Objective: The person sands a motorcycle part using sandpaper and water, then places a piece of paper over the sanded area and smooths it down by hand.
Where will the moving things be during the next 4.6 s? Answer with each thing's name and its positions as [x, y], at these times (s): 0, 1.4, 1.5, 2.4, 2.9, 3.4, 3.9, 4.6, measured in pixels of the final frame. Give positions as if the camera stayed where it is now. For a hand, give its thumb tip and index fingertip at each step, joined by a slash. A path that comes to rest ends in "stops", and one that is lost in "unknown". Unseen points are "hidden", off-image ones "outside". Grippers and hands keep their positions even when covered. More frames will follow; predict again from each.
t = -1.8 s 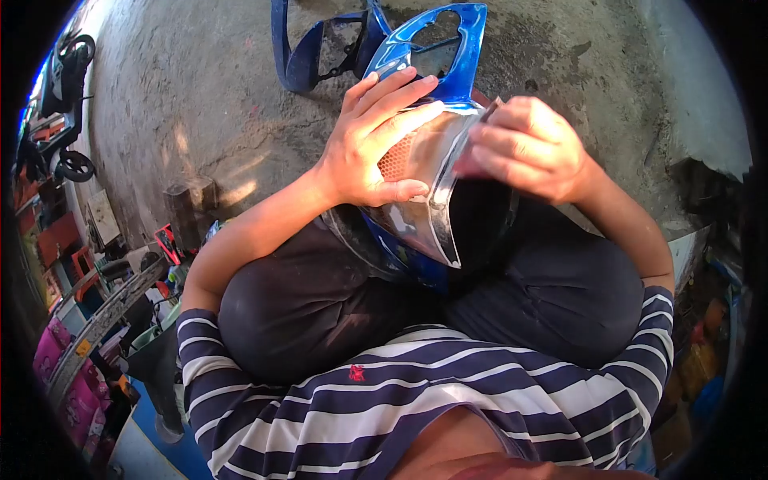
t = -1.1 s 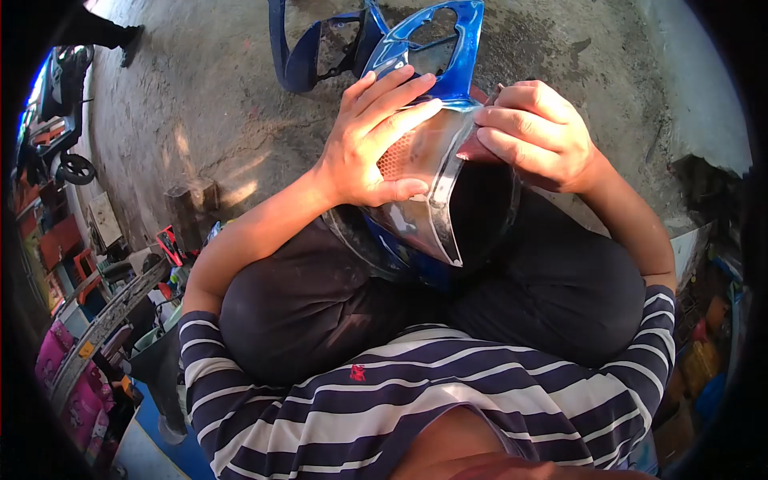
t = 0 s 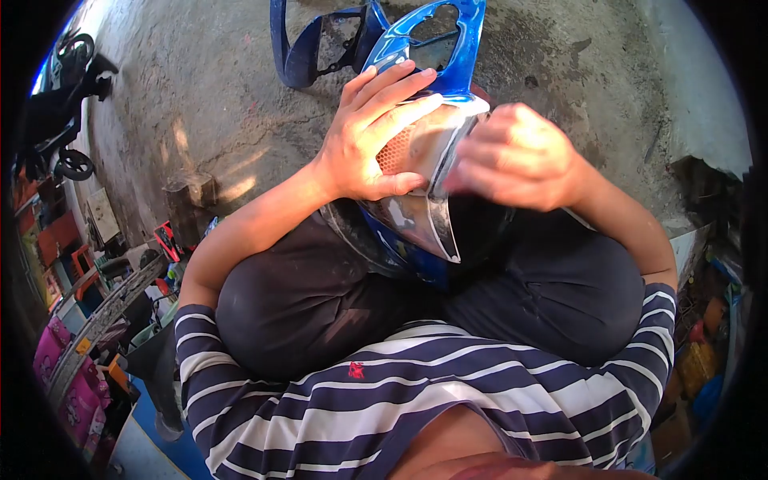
reddish-brown sandpaper piece: [454, 178] [445, 211] [460, 150] [459, 155] [447, 172] [443, 197] [441, 199] [455, 137]
right hand: [478, 178]/[471, 158] [467, 203]/[461, 196] [473, 178]/[467, 167] [475, 172]/[463, 165] [470, 173]/[459, 169] [471, 193]/[461, 182] [469, 179]/[463, 174] [482, 160]/[466, 151]

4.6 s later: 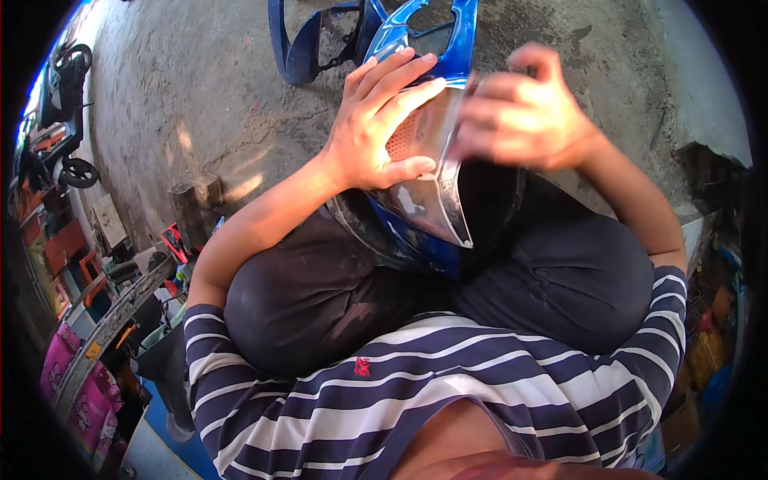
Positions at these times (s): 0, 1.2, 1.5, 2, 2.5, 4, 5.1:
blue and silver motorcycle fairing panel: [430, 132] [405, 139] [404, 139] hidden hidden [407, 134] [408, 119]
reddish-brown sandpaper piece: [460, 125] [515, 95] [516, 105] [518, 98] [515, 104] [504, 97] [504, 97]
right hand: [488, 147]/[471, 138] [514, 94]/[504, 80] [512, 103]/[500, 94] [504, 102]/[501, 99] [497, 92]/[495, 97] [494, 162]/[488, 155] [436, 177]/[442, 180]

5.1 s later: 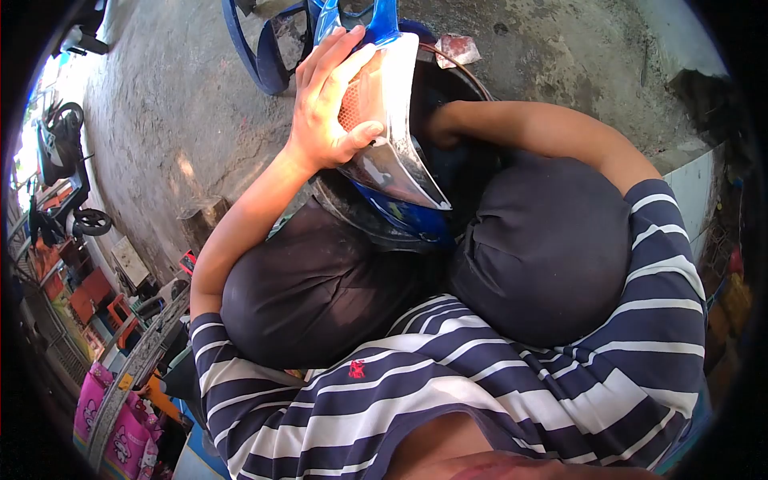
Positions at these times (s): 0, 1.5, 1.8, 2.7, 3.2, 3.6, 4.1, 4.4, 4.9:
blue and silver motorcycle fairing panel: [377, 98] [404, 92] [398, 99] [396, 95] [400, 96] [416, 106] [424, 111] [418, 107] [405, 99]
left hand: [387, 127]/[369, 48] [366, 136]/[346, 49] [365, 142]/[344, 57] [306, 109]/[315, 48] [320, 84]/[311, 58] [288, 67]/[295, 52] [320, 84]/[320, 40] [321, 88]/[316, 42] [317, 86]/[304, 38]
right hand: [422, 152]/[431, 155] [439, 139]/[442, 130] [441, 156]/[448, 156] [365, 31]/[390, 55] [454, 109]/[457, 109] [426, 103]/[430, 101] [435, 113]/[441, 113] [435, 123]/[443, 133] [342, 9]/[386, 52]

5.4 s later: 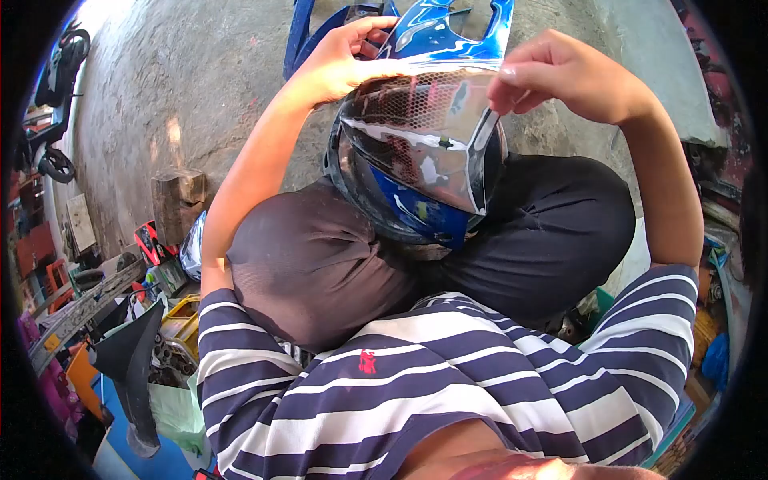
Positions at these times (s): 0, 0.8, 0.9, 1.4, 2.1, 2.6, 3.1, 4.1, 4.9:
blue and silver motorcycle fairing panel: [431, 122] [453, 134] [455, 133] [444, 123] [442, 115] [445, 122] [442, 121] [433, 106] [424, 102]
left hand: [401, 71]/[399, 25] [407, 73]/[408, 29] [406, 73]/[408, 29] [403, 70]/[400, 28] [399, 68]/[399, 26] [398, 71]/[396, 29] [395, 72]/[393, 30] [408, 76]/[394, 29] [428, 108]/[441, 32]
right hand: [499, 77]/[497, 103] [427, 141]/[430, 138] [430, 141]/[434, 141] [527, 74]/[527, 98] [515, 132]/[502, 145] [451, 159]/[451, 160] [456, 164]/[461, 180] [476, 118]/[470, 139] [505, 82]/[500, 75]

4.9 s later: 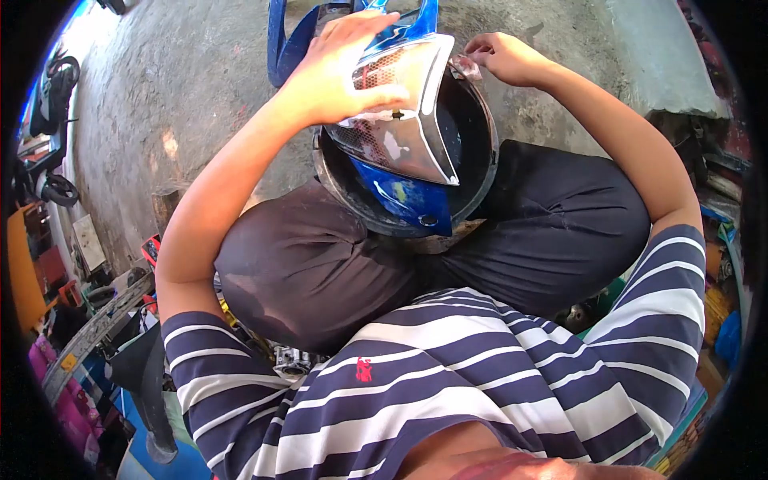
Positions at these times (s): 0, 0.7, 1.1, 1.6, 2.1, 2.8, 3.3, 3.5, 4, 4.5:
blue and silver motorcycle fairing panel: [398, 89] [411, 92] [424, 91] [419, 90] [420, 89] [426, 91] [429, 89] [425, 89] stops
reddish-brown sandpaper piece: [467, 66] [472, 58] [501, 34] [456, 90] [456, 91] [463, 89] [458, 91] [460, 74] [457, 83] [459, 76]
left hand: [390, 92]/[391, 17] [410, 128]/[436, 40] [429, 128]/[450, 42] stops
right hand: [474, 58]/[470, 52] [479, 62]/[475, 58] [501, 53]/[486, 31] [482, 92]/[464, 80] [480, 104]/[467, 91] [484, 104]/[473, 90] [477, 107]/[467, 91] [480, 92]/[468, 73] [474, 96]/[462, 78] [478, 91]/[466, 72]

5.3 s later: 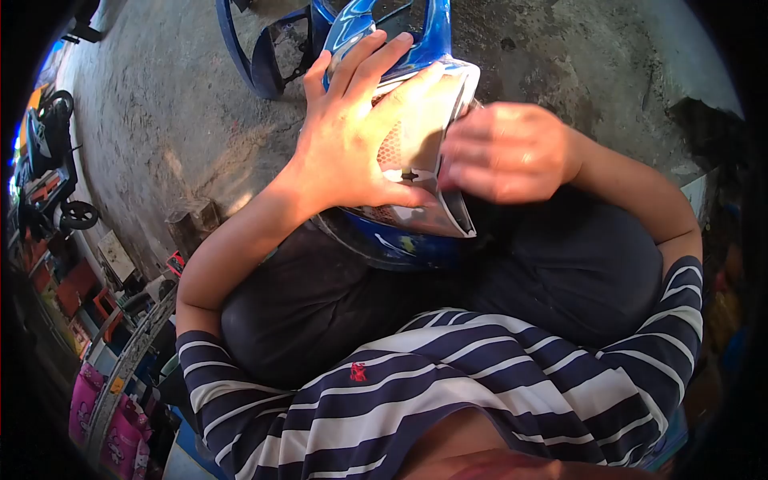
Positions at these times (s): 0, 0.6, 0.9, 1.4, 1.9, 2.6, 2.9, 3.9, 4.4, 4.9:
reddish-brown sandpaper piece: [449, 170] [451, 138] [459, 118] [461, 119] [460, 165] [463, 188] [464, 184] [475, 166] [483, 143] [512, 126]
right hand: [478, 163]/[462, 151] [481, 149]/[461, 139] [482, 142]/[462, 134] [489, 145]/[464, 131] [480, 157]/[456, 151] [482, 170]/[457, 155] [484, 176]/[454, 161] [490, 158]/[457, 139] [490, 146]/[459, 132] [504, 126]/[481, 118]

